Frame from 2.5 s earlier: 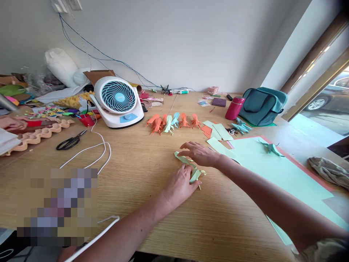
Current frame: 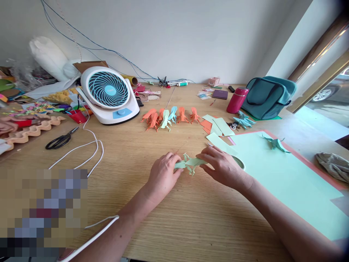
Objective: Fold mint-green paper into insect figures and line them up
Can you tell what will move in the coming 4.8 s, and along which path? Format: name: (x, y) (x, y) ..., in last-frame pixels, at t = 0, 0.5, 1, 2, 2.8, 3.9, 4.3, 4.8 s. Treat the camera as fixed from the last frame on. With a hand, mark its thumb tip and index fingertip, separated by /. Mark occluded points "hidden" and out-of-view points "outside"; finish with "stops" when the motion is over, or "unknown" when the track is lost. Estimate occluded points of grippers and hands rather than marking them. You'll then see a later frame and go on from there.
mint-green paper insect figure: (182, 165) (183, 165) (186, 166) (188, 165) (190, 166) (195, 165) stops
folded mint-green paper insect body piece: (196, 162) (196, 164) (197, 165) (198, 164) (199, 166) (203, 166) (205, 165) (207, 164)
left hand: (180, 169)/(180, 165) (180, 169)/(182, 166) (181, 169)/(185, 166) (185, 169)/(189, 163) (185, 169)/(189, 167) (186, 165)/(193, 164) (187, 165)/(194, 161) (189, 168)/(194, 164)
right hand: (203, 163)/(196, 160) (202, 165)/(196, 161) (201, 166)/(195, 163) (198, 168)/(191, 162) (198, 169)/(194, 163) (199, 167)/(198, 167) (199, 168)/(201, 166) (199, 165)/(201, 163)

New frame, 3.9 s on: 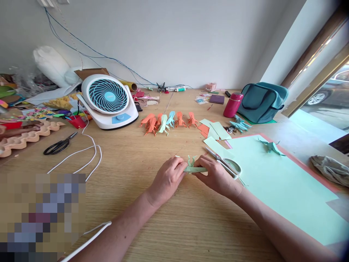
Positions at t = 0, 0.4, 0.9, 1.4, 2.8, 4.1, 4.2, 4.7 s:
right hand: (196, 171)/(195, 171) (196, 172)/(197, 170) (195, 169)/(198, 167) (197, 174)/(188, 170) (197, 173)/(195, 169) (196, 175)/(195, 166) stops

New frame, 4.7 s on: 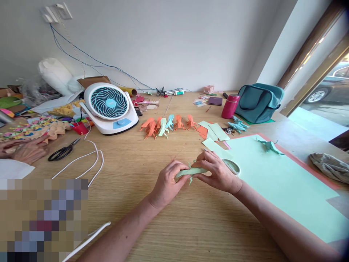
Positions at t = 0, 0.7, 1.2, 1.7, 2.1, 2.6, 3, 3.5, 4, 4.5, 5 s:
mint-green paper insect figure: (191, 172) (191, 173) (191, 172) (189, 173) (194, 178) (197, 169) (184, 148) (175, 127) stops
left hand: (188, 174)/(190, 173) (187, 178)/(190, 172) (187, 178)/(188, 172) (169, 171)/(181, 168) (181, 186)/(182, 186) (186, 181)/(187, 184) (178, 160)/(179, 162) (171, 137)/(172, 138) (170, 136)/(171, 136) (167, 141)/(169, 139) (181, 166)/(184, 165)
right hand: (194, 175)/(192, 168) (193, 176)/(188, 168) (193, 179)/(188, 165) (209, 167)/(207, 164) (209, 181)/(208, 186) (211, 177)/(210, 179) (208, 181)/(207, 183) (207, 185)/(206, 191) (203, 185)/(203, 191) stops

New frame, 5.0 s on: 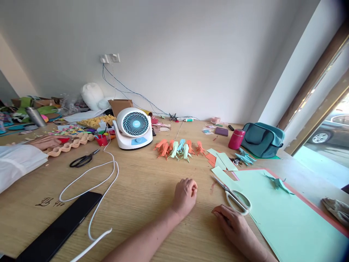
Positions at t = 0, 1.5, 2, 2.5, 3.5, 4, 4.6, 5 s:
left hand: (192, 190)/(196, 190) (188, 185)/(191, 185) (189, 184)/(191, 185) (190, 182)/(191, 185) (192, 183)/(194, 186) (192, 186)/(195, 186) (184, 180)/(187, 178) (184, 181)/(186, 178)

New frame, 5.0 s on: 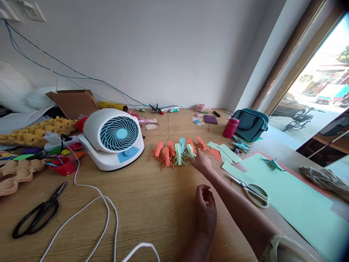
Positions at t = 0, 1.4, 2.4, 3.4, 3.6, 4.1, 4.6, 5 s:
left hand: (210, 194)/(210, 190) (214, 194)/(214, 192) (216, 193)/(217, 192) (199, 166)/(198, 163) (198, 161)/(195, 160) (196, 160)/(193, 161) (195, 163)/(196, 162) (194, 164)/(197, 162)
right hand: (189, 157)/(195, 150) (216, 175)/(211, 170) (217, 176)/(214, 178) (196, 145)/(193, 144) (189, 143)/(186, 141) (186, 147)/(185, 143) (186, 149)/(186, 146) (186, 150)/(185, 147)

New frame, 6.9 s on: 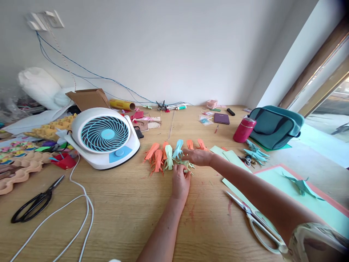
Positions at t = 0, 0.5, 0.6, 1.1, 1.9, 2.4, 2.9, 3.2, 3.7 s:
left hand: (188, 171)/(187, 171) (175, 173)/(178, 173) (175, 177)/(179, 177) (190, 173)/(186, 171) (185, 171)/(185, 170) (183, 172)/(186, 168) (180, 174)/(187, 167) (172, 168)/(177, 165) (171, 169)/(176, 167)
right hand: (191, 158)/(183, 160) (206, 179)/(199, 173) (206, 185)/(198, 180) (194, 159)/(186, 157) (188, 156)/(182, 160) (195, 159)/(188, 158) (198, 164)/(191, 161) (207, 186)/(198, 179) (204, 204)/(198, 201)

